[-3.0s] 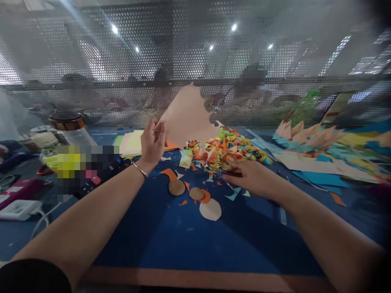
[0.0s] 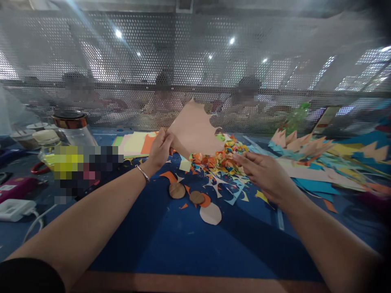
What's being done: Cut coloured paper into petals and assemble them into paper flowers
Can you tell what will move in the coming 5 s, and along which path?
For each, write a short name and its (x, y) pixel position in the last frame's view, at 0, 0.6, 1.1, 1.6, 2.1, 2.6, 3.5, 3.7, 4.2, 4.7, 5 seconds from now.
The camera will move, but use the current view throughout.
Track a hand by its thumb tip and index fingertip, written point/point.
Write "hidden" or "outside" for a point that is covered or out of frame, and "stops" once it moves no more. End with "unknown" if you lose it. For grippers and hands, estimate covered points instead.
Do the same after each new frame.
peach paper sheet with scalloped edge: (195, 131) (198, 137) (163, 137) (161, 143) stops
dark-handled scissors: (239, 156) (239, 150) (224, 179) (222, 181) (222, 181) (222, 182) (224, 189) (226, 190) stops
small orange paper circle: (205, 201) (205, 201) (205, 201) (205, 201) (205, 201) (206, 201) (210, 174) (214, 174) stops
left hand: (174, 133)/(169, 139) (179, 139)/(176, 143) (159, 144)/(147, 134) (199, 180)/(197, 178) (197, 204)/(197, 193) (203, 204)/(201, 199) (213, 177)/(211, 175) (218, 172)/(216, 179) (217, 182)/(216, 171) (217, 178)/(211, 171) (218, 178)/(211, 172)
right hand: (232, 154)/(243, 170) (236, 150)/(245, 164) (216, 181)/(230, 189) (217, 185)/(231, 190) (220, 186)/(232, 189) (220, 186)/(232, 189) (219, 179)/(219, 182) (220, 178)/(222, 183) (218, 177)/(221, 184) stops

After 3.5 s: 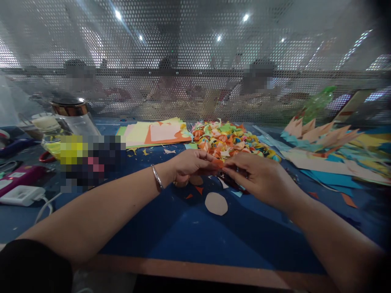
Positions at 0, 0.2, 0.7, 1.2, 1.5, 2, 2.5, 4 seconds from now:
left hand: (219, 167)/(217, 165) (225, 162)/(222, 169) (224, 172)/(223, 161) (223, 169)/(218, 161) (225, 169)/(217, 162) (225, 167)/(216, 158) (223, 161)/(215, 158) (217, 175)/(216, 160)

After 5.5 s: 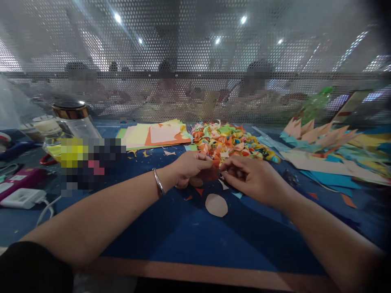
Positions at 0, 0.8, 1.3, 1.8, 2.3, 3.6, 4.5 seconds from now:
small orange paper circle: (214, 168) (218, 169) (223, 165) (222, 165) (222, 163) stops
left hand: (216, 168)/(216, 169) (220, 165)/(220, 167) (225, 167)/(224, 167) (224, 169)/(222, 170) (223, 169)/(222, 171) (218, 167)/(222, 172) (229, 159)/(224, 163)
right hand: (223, 174)/(224, 175) (224, 170)/(226, 175) (223, 167)/(227, 169) (224, 165)/(228, 169) (223, 165)/(226, 162) stops

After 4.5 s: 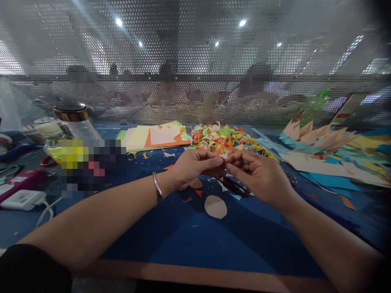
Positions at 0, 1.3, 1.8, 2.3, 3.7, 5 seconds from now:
dark-handled scissors: (234, 185) (233, 185) (232, 186) (223, 175) (233, 186) (232, 186)
small orange paper circle: (224, 164) (223, 168) (220, 175) hidden (217, 190) (217, 190)
peach paper circle: (216, 207) (216, 207) (216, 207) (217, 208) (221, 165) (221, 164)
left hand: (228, 161)/(223, 165) (227, 166)/(221, 172) (224, 187)/(206, 188) (214, 207)/(211, 204) (226, 167)/(225, 169) (219, 168)/(220, 167)
right hand: (225, 166)/(226, 165) (223, 168)/(230, 172) (221, 177)/(228, 180) (223, 186)/(227, 190) (221, 169)/(226, 172) (220, 170)/(224, 172)

